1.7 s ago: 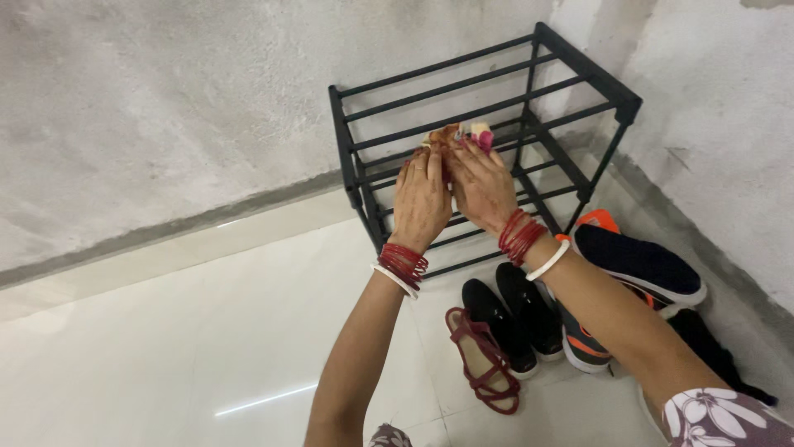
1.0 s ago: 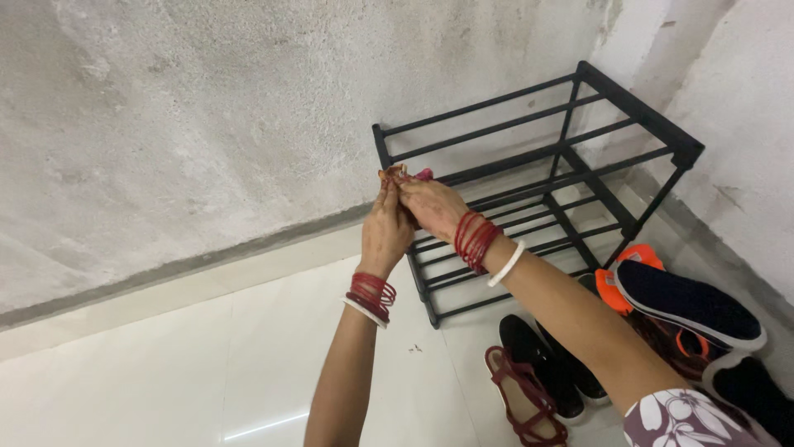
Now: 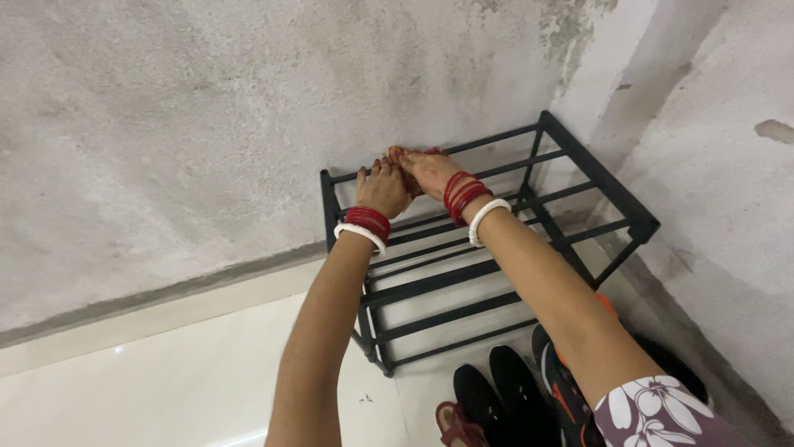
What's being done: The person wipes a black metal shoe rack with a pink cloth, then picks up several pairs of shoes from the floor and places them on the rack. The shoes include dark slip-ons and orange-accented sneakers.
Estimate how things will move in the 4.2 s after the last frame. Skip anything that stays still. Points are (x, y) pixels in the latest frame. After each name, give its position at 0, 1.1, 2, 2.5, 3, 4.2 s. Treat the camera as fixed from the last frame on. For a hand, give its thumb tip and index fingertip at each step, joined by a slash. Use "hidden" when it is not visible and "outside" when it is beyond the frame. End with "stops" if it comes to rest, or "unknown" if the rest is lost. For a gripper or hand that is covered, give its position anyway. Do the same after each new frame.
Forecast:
pink patterned cloth: (402, 158) (529, 127) (374, 203) (444, 207) (541, 162) (368, 242)
left hand: (413, 190)/(393, 154) (505, 152)/(507, 143) (377, 220)/(368, 194) (445, 240)/(431, 204) (535, 203)/(527, 175) (364, 249)/(360, 226)
right hand: (414, 175)/(396, 154) (531, 148)/(520, 124) (384, 220)/(369, 209) (448, 242)/(438, 207) (539, 192)/(556, 164) (381, 250)/(374, 243)

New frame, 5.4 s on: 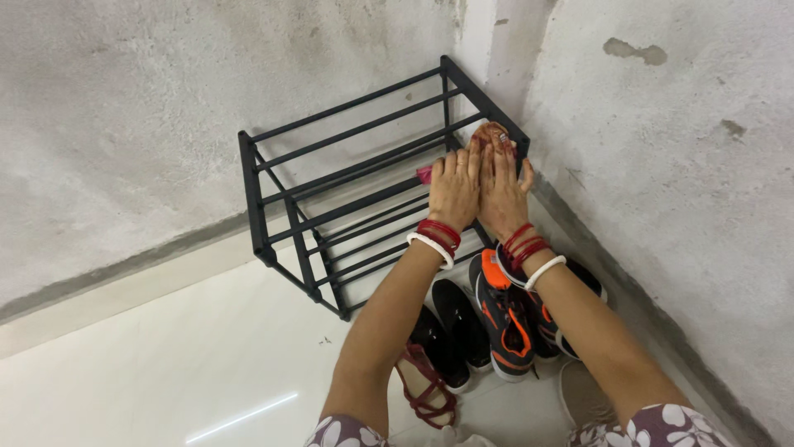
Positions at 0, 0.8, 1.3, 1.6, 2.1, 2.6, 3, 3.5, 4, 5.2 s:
pink patterned cloth: (478, 143) (343, 189) (397, 167) (451, 148) (434, 158) (330, 190) (371, 176) (464, 143) (518, 132) (464, 203)
left hand: (474, 181)/(472, 141) (349, 226)/(343, 189) (412, 203)/(397, 165) (465, 197)/(456, 152) (430, 200)/(432, 164) (331, 226)/(324, 194) (376, 208)/(370, 179) (463, 176)/(469, 140) (503, 184)/(518, 138) (457, 236)/(455, 210)
right hand: (473, 184)/(489, 146) (370, 225)/(353, 192) (422, 205)/(411, 170) (474, 181)/(472, 144) (439, 189)/(450, 153) (343, 233)/(335, 198) (388, 216)/(380, 181) (493, 162)/(481, 140) (536, 159)/(527, 134) (462, 235)/(462, 204)

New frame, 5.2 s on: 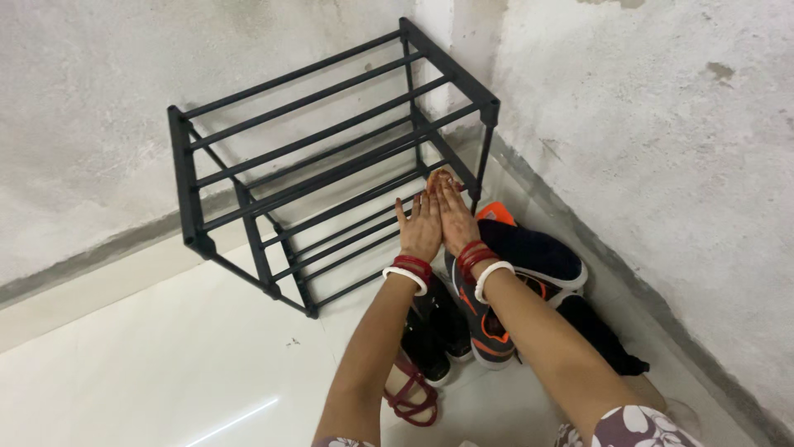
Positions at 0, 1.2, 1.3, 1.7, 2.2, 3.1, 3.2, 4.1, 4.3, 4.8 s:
pink patterned cloth: (439, 180) (358, 220) (374, 213) (442, 181) (426, 186) (302, 217) (306, 220) (421, 171) (412, 176) (340, 207)
left hand: (433, 215)/(430, 188) (367, 272)/(359, 232) (381, 263)/(376, 224) (434, 237)/(437, 197) (419, 244)/(421, 201) (320, 239)/(304, 224) (328, 248)/(302, 221) (424, 201)/(419, 177) (422, 209)/(409, 181) (344, 232)/(342, 217)
right hand: (439, 213)/(437, 180) (380, 263)/(361, 225) (394, 255)/(377, 218) (456, 230)/(444, 188) (438, 226)/(430, 193) (311, 225)/(302, 219) (325, 234)/(306, 221) (429, 177)/(430, 166) (421, 185)/(420, 172) (351, 227)/(340, 213)

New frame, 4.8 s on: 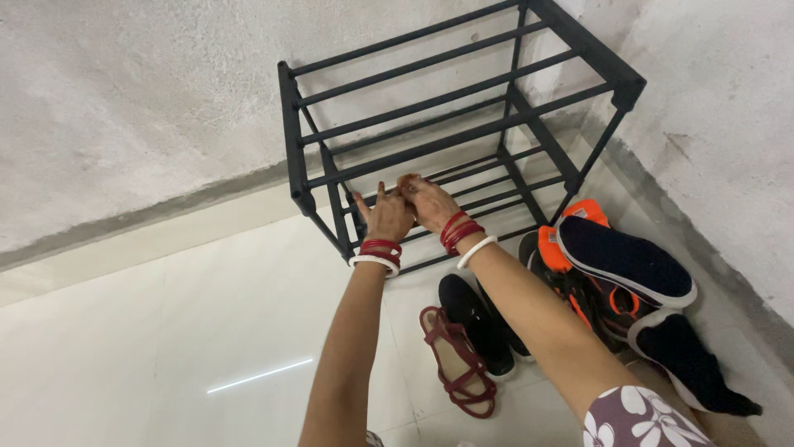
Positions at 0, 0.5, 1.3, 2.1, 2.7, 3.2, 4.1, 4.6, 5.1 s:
pink patterned cloth: (406, 185) (435, 219) (473, 193) (445, 208) (487, 192) (424, 206) (465, 198) (439, 201) (412, 209)
left hand: (406, 211)/(406, 196) (431, 215)/(429, 214) (468, 222)/(480, 201) (430, 239)/(446, 215) (480, 235)/(493, 202) (409, 248)/(423, 221) (457, 240)/(468, 208) (436, 245)/(442, 212) (407, 240)/(405, 209)
right hand: (413, 207)/(405, 191) (442, 207)/(432, 195) (492, 194)/(491, 188) (456, 215)/(441, 200) (511, 197)/(502, 179) (441, 219)/(435, 198) (493, 207)/(481, 188) (460, 210)/(458, 190) (423, 224)/(415, 203)

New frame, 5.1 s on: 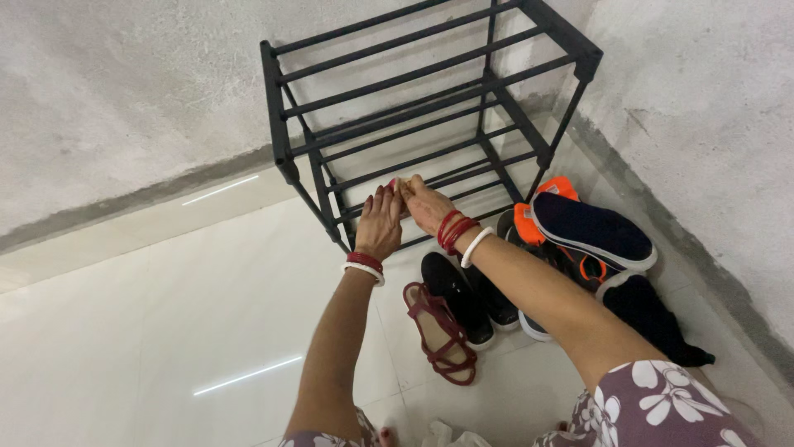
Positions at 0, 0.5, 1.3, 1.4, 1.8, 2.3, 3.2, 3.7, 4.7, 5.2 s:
pink patterned cloth: (399, 189) (473, 176) (413, 185) (407, 184) (462, 174) (478, 169) (411, 201) (441, 204) (476, 231) (488, 230)
left hand: (395, 219)/(393, 188) (464, 207)/(468, 166) (411, 228)/(421, 195) (407, 224)/(417, 190) (452, 219)/(464, 177) (472, 215)/(483, 178) (403, 232)/(410, 205) (438, 228)/(437, 202) (529, 232)/(525, 209) (586, 257)/(586, 228)
right hand: (410, 203)/(403, 184) (487, 181)/(469, 159) (427, 196)/(424, 173) (428, 201)/(420, 174) (486, 188)/(474, 160) (502, 185)/(499, 155) (444, 217)/(416, 205) (487, 200)/(460, 195) (597, 209)/(574, 195) (656, 243)/(641, 216)

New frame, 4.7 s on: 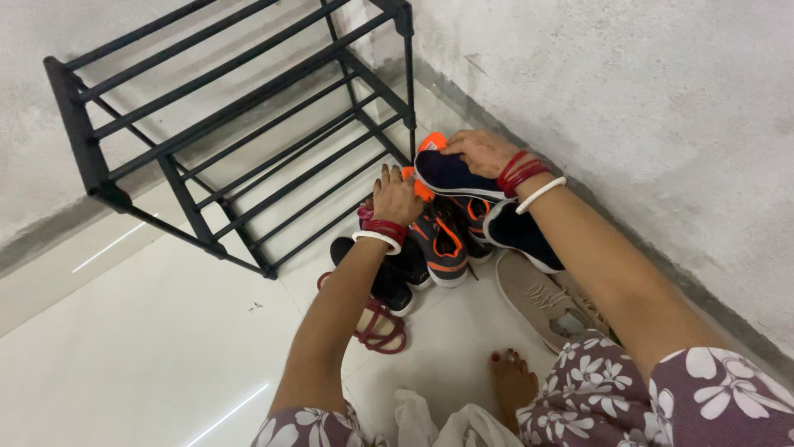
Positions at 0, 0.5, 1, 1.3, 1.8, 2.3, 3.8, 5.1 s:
navy slip-on shoe with white sole: (464, 174) (467, 171) (463, 166) (461, 166) (458, 165) (446, 167) (338, 57) (102, 87)
left hand: (418, 197)/(409, 176) (473, 206)/(467, 180) (500, 183)/(476, 158) (489, 181)/(474, 160) (499, 183)/(481, 165) (492, 176)/(477, 159) (459, 76)/(404, 49) (178, 94)/(134, 78)
right hand: (464, 160)/(442, 152) (520, 177)/(503, 157) (514, 183)/(511, 148) (505, 185)/(499, 155) (502, 182)/(494, 161) (502, 174)/(489, 155) (429, 81)/(421, 41) (199, 133)/(175, 73)

